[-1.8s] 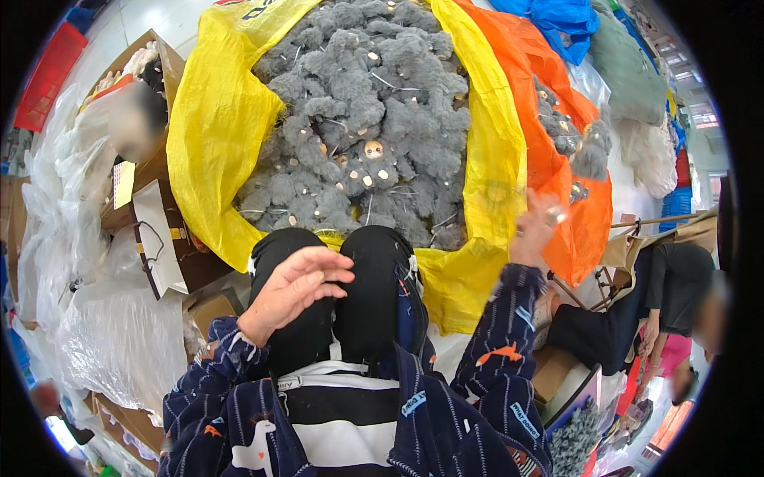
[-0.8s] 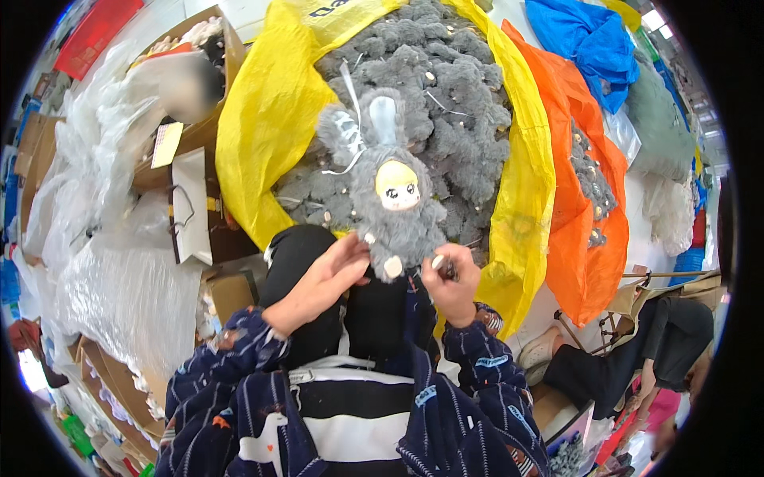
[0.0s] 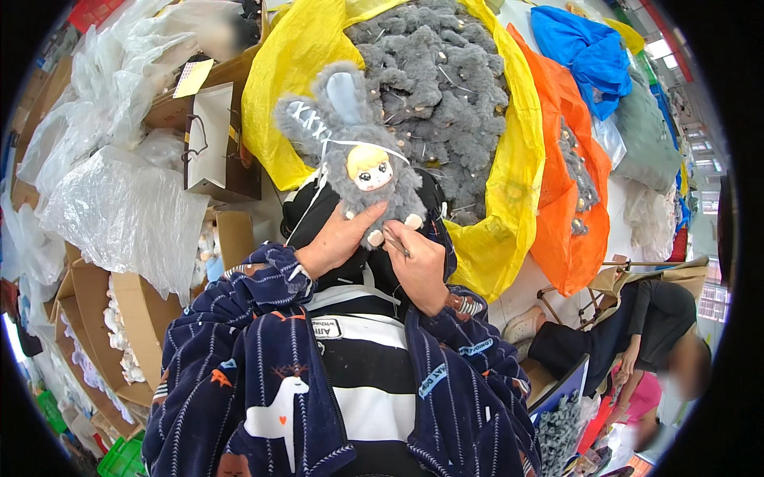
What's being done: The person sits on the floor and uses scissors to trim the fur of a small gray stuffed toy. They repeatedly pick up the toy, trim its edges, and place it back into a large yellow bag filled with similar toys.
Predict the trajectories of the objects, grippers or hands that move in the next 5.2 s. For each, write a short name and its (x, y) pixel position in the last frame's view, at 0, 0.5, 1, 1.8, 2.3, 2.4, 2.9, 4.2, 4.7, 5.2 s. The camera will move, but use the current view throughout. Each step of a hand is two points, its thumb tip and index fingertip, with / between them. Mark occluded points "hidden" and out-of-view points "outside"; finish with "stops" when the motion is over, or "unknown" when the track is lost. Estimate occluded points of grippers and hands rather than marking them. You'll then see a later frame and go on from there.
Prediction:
gray plush bunny doll: (369, 176) (340, 169) (380, 190) (413, 215) (416, 235) (415, 234) (437, 220) (397, 220) (401, 223) (394, 219)
small dark thread scissors: (396, 244) (399, 269) (424, 236) (473, 232) (448, 232) (447, 232) (473, 230) (441, 232) (417, 233) (413, 231)
left hand: (383, 204)/(388, 188) (367, 198)/(379, 183) (378, 214)/(385, 199) (390, 252)/(398, 227) (401, 225)/(411, 210) (400, 219)/(409, 208) (394, 258)/(395, 208) (394, 242)/(390, 196) (394, 242)/(398, 200) (388, 227)/(398, 202)
right hand: (387, 235)/(391, 225) (392, 275)/(402, 254) (405, 239)/(409, 242) (451, 227)/(449, 228) (427, 225)/(427, 213) (426, 222)/(427, 211) (442, 218)/(443, 209) (425, 239)/(432, 224) (403, 238)/(408, 228) (415, 243)/(423, 228)

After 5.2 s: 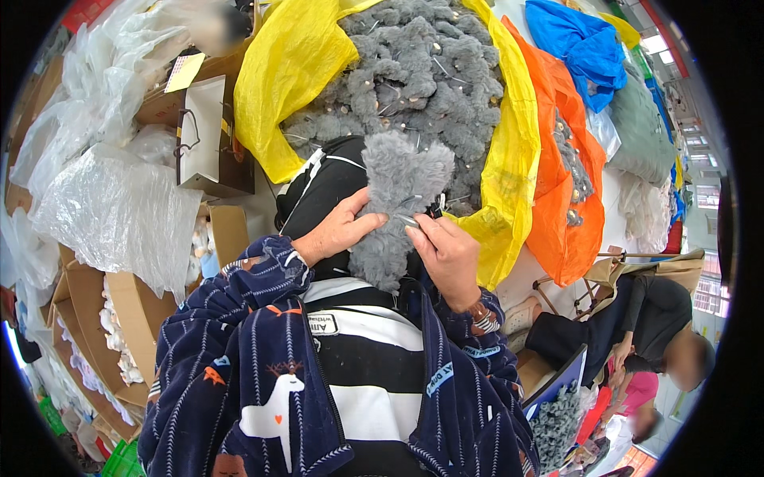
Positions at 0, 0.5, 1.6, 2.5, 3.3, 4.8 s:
gray plush bunny doll: (394, 209) (393, 209) (385, 203) (387, 166) (396, 173) (401, 209)
small dark thread scissors: (409, 222) (408, 222) (451, 227) (427, 224) (444, 234) (446, 229)
left hand: (384, 219)/(393, 193) (384, 219)/(393, 191) (378, 208)/(377, 178) (399, 201)/(380, 157) (405, 182)/(401, 159) (400, 223)/(410, 204)
right hand: (411, 234)/(420, 219) (410, 234)/(419, 219) (435, 224)/(432, 229) (401, 238)/(410, 212) (419, 247)/(425, 222) (425, 226)/(433, 216)

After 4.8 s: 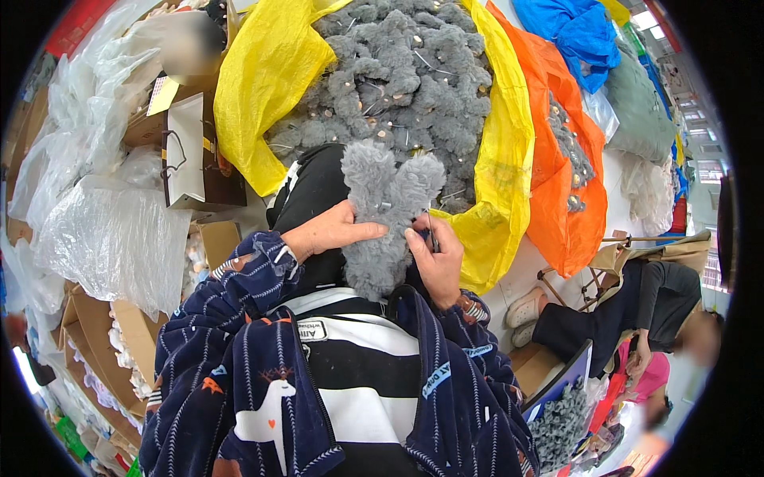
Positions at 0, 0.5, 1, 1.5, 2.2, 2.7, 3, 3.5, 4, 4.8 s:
gray plush bunny doll: (384, 217) (386, 216) (387, 222) (389, 223) (387, 221) (389, 226) (391, 225) (381, 210) (413, 191) hidden
small dark thread scissors: (432, 235) (431, 211) (428, 205) (432, 214) (425, 231) (427, 240) (438, 222) (430, 226) (489, 214) (430, 179)
left hand: (383, 233)/(394, 210) (386, 229)/(396, 209) (387, 229)/(399, 206) (391, 225)/(399, 212) (387, 229)/(397, 208) (386, 239)/(391, 220) (394, 228)/(395, 221) (381, 195)/(390, 192) (367, 179)/(365, 176) (293, 144)/(292, 147)
right hand: (410, 233)/(418, 222) (400, 211)/(402, 202) (405, 206)/(401, 206) (404, 213)/(404, 205) (399, 228)/(403, 212) (403, 234)/(406, 220) (412, 220)/(411, 228) (408, 234)/(411, 226) (471, 212)/(468, 215) (413, 174)/(415, 171)

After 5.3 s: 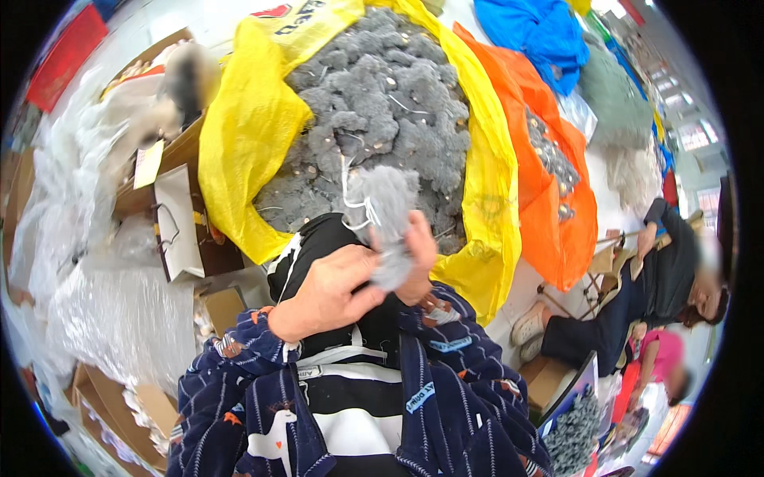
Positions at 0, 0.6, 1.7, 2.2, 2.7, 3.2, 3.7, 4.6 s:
gray plush bunny doll: (387, 224) (383, 294) (358, 296) (358, 301) (386, 291) (383, 279) (391, 283) (375, 268)
small dark thread scissors: hidden hidden hidden hidden hidden (423, 302) (395, 310) (430, 291)
left hand: (380, 285)/(387, 260) (371, 279)/(379, 268) (343, 267)/(346, 267) (332, 265)/(337, 253) (366, 337)/(367, 299) (379, 316)/(386, 292) (374, 327)/(379, 297) (375, 302)/(382, 277)
right hand: (372, 241)/(383, 221) (413, 275)/(410, 267) (360, 300)/(359, 278) (365, 292)/(365, 275) (399, 280)/(405, 261) (398, 311)/(406, 287) (389, 315)/(399, 280) (423, 296)/(424, 280)

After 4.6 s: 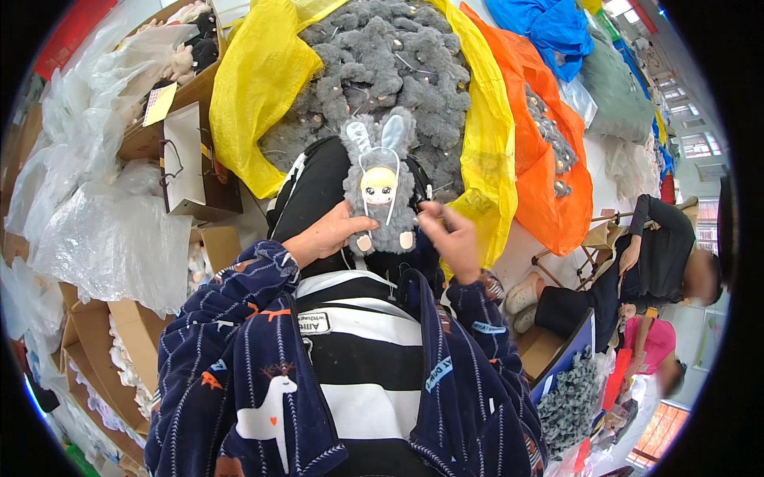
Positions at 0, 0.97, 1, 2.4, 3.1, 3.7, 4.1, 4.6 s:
gray plush bunny doll: (380, 191) (377, 175) (377, 174) (368, 175) (527, 72) hidden hidden hidden
gray plush bunny doll: hidden hidden hidden hidden (318, 159) (322, 165) (317, 157) (338, 131)
small dark thread scissors: (432, 217) (430, 208) (432, 206) hidden (455, 170) (412, 177) (413, 179) (402, 179)
left hand: (377, 224)/(385, 203) (374, 221)/(377, 189) (374, 222)/(378, 192) (361, 175)/(374, 183) (299, 171)/(298, 168) (307, 184)/(304, 171) (303, 171)/(301, 165) (316, 161)/(305, 152)
right hand: (425, 220)/(426, 207) (412, 214)/(411, 211) (415, 211)/(412, 208) (383, 250)/(394, 215) (433, 163)/(432, 162) (396, 170)/(395, 169) (397, 171)/(397, 170) (382, 176)/(385, 163)

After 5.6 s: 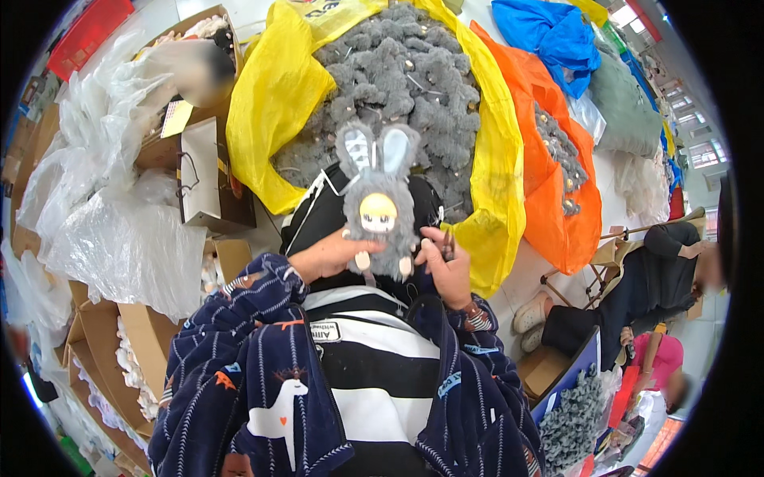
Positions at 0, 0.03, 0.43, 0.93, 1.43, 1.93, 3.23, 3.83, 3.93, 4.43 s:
small dark thread scissors: (448, 246) (448, 251) (412, 261) (428, 244) (434, 238) (434, 241) (422, 281) (413, 261) stops
left hand: (383, 250)/(392, 234) (382, 248)/(389, 235) (375, 260)/(386, 242) (376, 258)/(386, 241) (386, 252)/(394, 235) (392, 245)/(397, 229) (383, 231)/(393, 221) stops
right hand: (416, 251)/(417, 233) (417, 255)/(419, 236) (398, 260)/(406, 249) (406, 250)/(409, 247) (412, 244)/(412, 239) (411, 250)/(409, 245) (403, 282)/(407, 268) (416, 269)/(420, 251) stops

